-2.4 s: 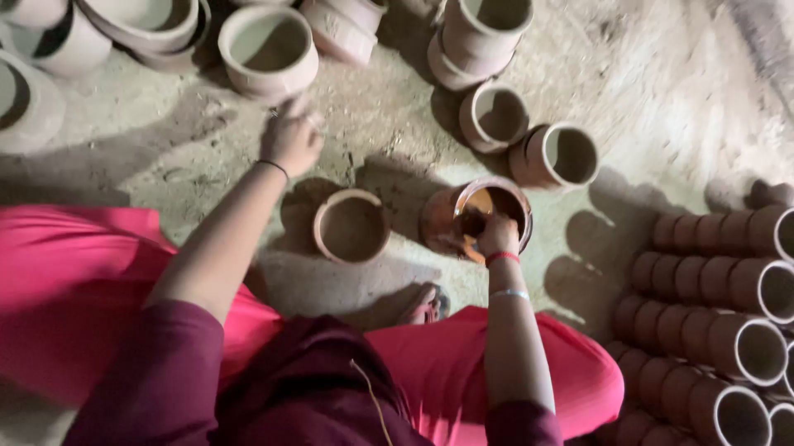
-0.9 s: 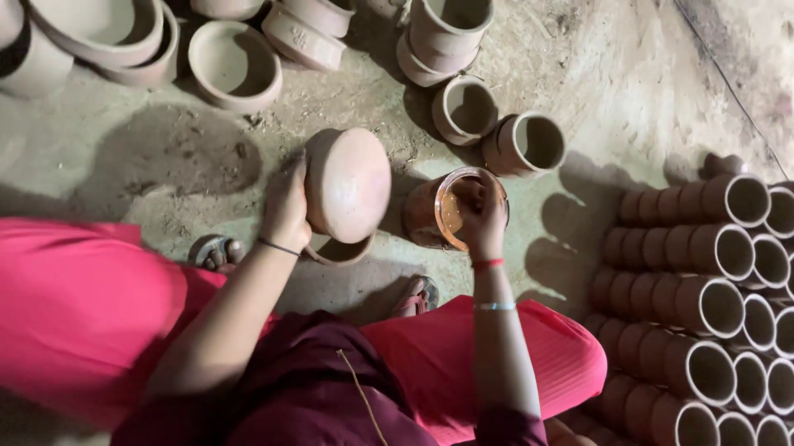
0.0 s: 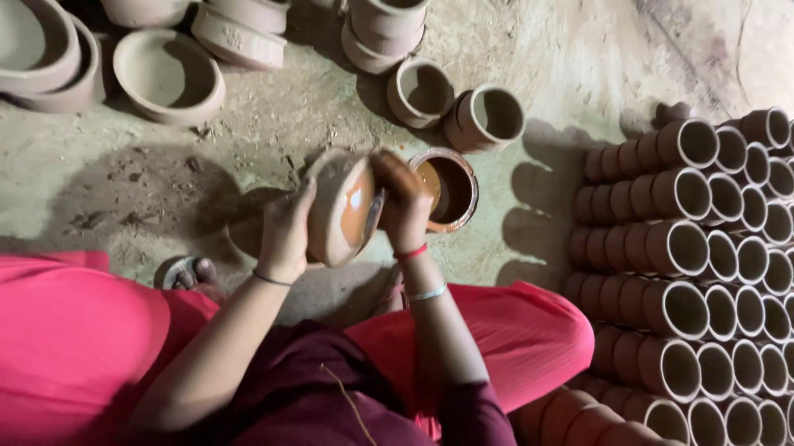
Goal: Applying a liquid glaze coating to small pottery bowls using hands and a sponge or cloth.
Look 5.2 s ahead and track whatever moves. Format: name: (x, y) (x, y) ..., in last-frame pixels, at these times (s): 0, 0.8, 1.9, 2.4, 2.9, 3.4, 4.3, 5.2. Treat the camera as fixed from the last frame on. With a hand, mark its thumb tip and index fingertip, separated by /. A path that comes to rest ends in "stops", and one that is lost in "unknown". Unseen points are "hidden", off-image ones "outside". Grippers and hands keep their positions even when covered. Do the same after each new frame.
small clay bowl: (341, 208) (323, 205) (313, 215) (329, 210) (323, 224) (318, 217) (309, 215) (301, 214)
glaze-soaked brown sponge: (382, 168) (339, 209) (336, 212) (379, 194) (394, 198) (420, 213) (447, 185) (441, 189)
left hand: (303, 183)/(319, 196) (298, 169)/(304, 185) (303, 176)/(314, 194) (318, 179)/(324, 203) (281, 180)/(327, 204) (275, 175)/(282, 174) (285, 170)/(304, 212) (285, 172)/(300, 181)
right hand: (384, 183)/(377, 161) (354, 223)/(337, 205) (346, 230)/(331, 203) (365, 211)/(372, 176) (394, 203)/(389, 176) (434, 192)/(422, 189) (451, 180)/(448, 166) (445, 182)/(443, 175)

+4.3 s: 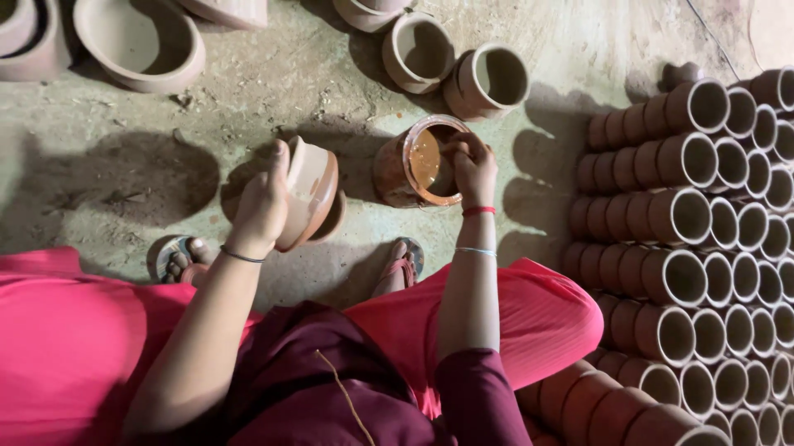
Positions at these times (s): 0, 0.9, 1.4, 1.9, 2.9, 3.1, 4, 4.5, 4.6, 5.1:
small clay bowl: (305, 195) (288, 199) (315, 188) (325, 205) (311, 158) (309, 164) (309, 156) (323, 184) (328, 190) (306, 166)
glaze-soaked brown sponge: (452, 159) (446, 163) (345, 192) (311, 252) (356, 190) (343, 156) (353, 183) (367, 211) (370, 219) (351, 186)
left hand: (276, 147)/(300, 191) (276, 149)/(294, 157) (304, 153)/(321, 187) (287, 151)/(325, 180) (244, 172)/(316, 138) (323, 223)/(345, 155) (331, 200)/(328, 152) (323, 214)/(336, 162) (292, 208)/(321, 161) (313, 201)/(335, 178)
right hand: (456, 153)/(453, 138) (450, 156)/(448, 148) (371, 193)/(356, 173) (334, 263)/(301, 249) (364, 202)/(352, 183) (357, 178)/(340, 148) (367, 198)/(353, 180) (371, 217)/(366, 203) (374, 227)/(368, 210) (358, 202)/(348, 181)

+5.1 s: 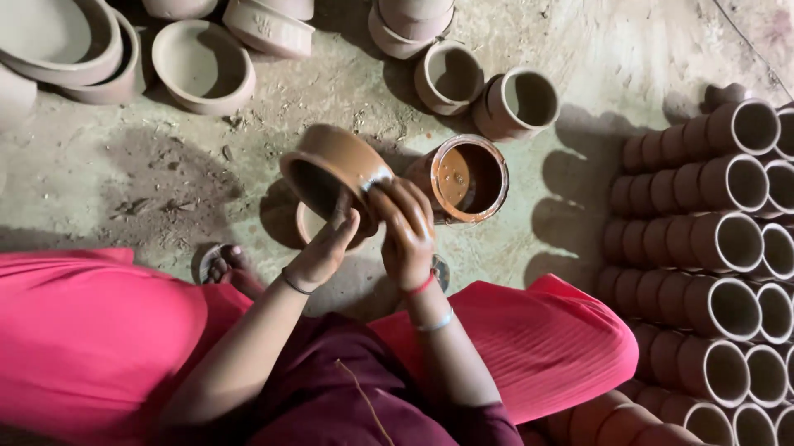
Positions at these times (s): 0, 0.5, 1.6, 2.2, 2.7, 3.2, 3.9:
small clay bowl: (335, 176) (316, 206) (317, 196) (317, 196) (317, 196) (317, 196) (355, 201)
glaze-soaked brown sponge: (377, 195) (361, 230) (329, 243) (317, 168) (326, 192) (368, 253) (391, 250)
left hand: (340, 209)/(360, 189) (280, 167)/(309, 169) (177, 116)/(216, 87) (159, 102)/(199, 75) (180, 99)/(222, 74) (155, 105)/(193, 83) (214, 108)/(243, 103)
right hand: (383, 210)/(375, 190) (356, 231)/(361, 221) (331, 261)/(328, 253) (325, 181)/(309, 159) (310, 205)/(308, 188) (372, 260)/(364, 257) (391, 222)/(384, 234)

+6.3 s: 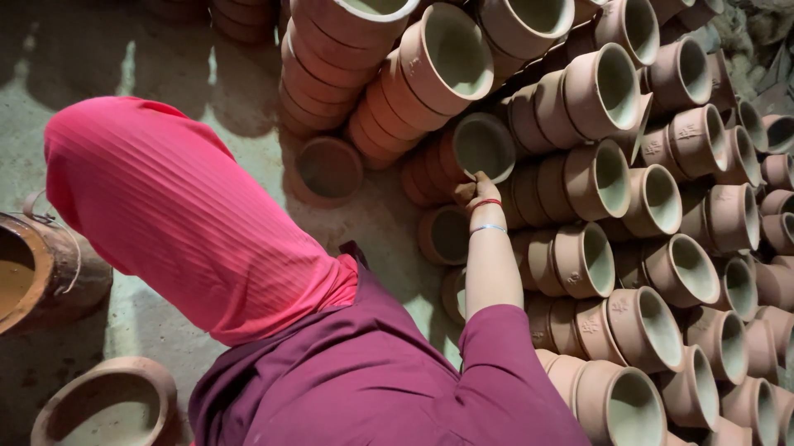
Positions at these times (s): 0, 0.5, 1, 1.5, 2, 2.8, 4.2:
small clay bowl: (478, 150) (477, 136) (458, 225) hidden hidden hidden hidden
glaze-soaked brown sponge: (465, 193) (463, 184) (149, 104) outside outside outside outside
right hand: (475, 168)/(475, 182) (477, 156)/(467, 173) (172, 162)/(123, 54) outside/(5, 225) outside outside outside

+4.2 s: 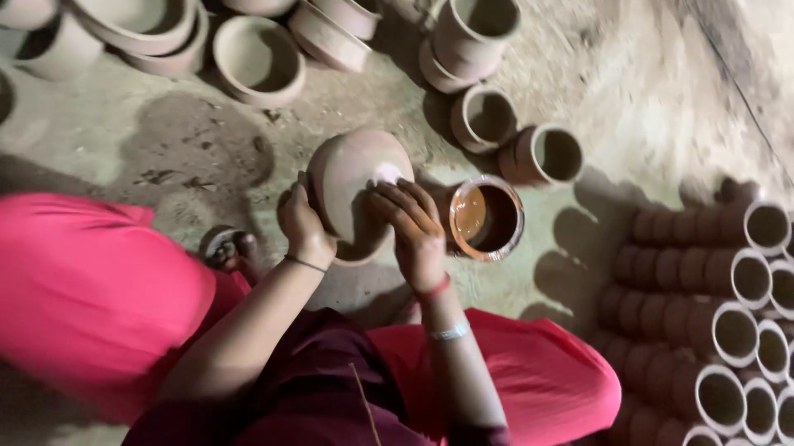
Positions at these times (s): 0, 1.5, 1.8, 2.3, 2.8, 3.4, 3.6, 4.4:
small clay bowl: (360, 190) (384, 200) (383, 204) (382, 211) (361, 225) (360, 226) (395, 216) (365, 231)
glaze-soaked brown sponge: (381, 201) (400, 214) (437, 206) (423, 206) (368, 238) (379, 223) (441, 223) (387, 237)
left hand: (294, 180)/(310, 173) (327, 178)/(339, 185) (310, 181)/(334, 176) (322, 185)/(348, 195) (324, 182)/(349, 182) (308, 173)/(362, 192) (336, 196)/(350, 212) (331, 195)/(341, 229)
right hand: (404, 212)/(388, 191) (404, 232)/(405, 212) (438, 211)/(440, 191) (411, 214)/(415, 199) (384, 250)/(375, 223) (389, 232)/(383, 211) (432, 220)/(432, 197) (409, 247)/(389, 223)

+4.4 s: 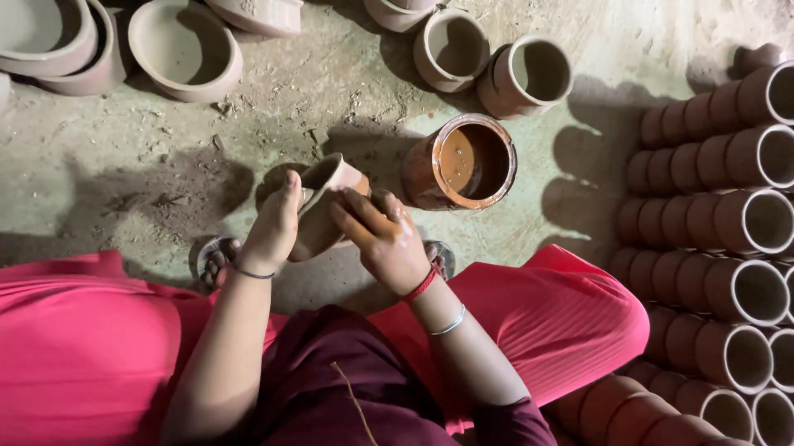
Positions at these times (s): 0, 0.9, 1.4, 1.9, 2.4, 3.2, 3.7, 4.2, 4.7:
small clay bowl: (329, 206) (338, 192) (330, 160) (321, 162) (314, 151) (319, 192) (328, 194) stops
glaze-soaked brown sponge: (351, 208) (342, 223) (370, 212) (369, 199) (349, 171) (364, 211) (385, 202) (301, 152) (353, 167)
left hand: (283, 173)/(308, 206) (254, 154)/(345, 163) (235, 158)/(329, 126) (249, 167)/(315, 131) (293, 181)/(312, 145) (245, 164)/(300, 142) (296, 149)/(323, 141) (67, 158)/(122, 68) (61, 125)/(132, 61)
right hand: (379, 214)/(350, 193) (357, 238)/(333, 216) (380, 211)/(362, 198) (381, 202)/(362, 187) (368, 185)/(344, 161) (361, 215)/(358, 189) (381, 196)/(382, 187) (287, 178)/(288, 162) (347, 182)/(340, 163)

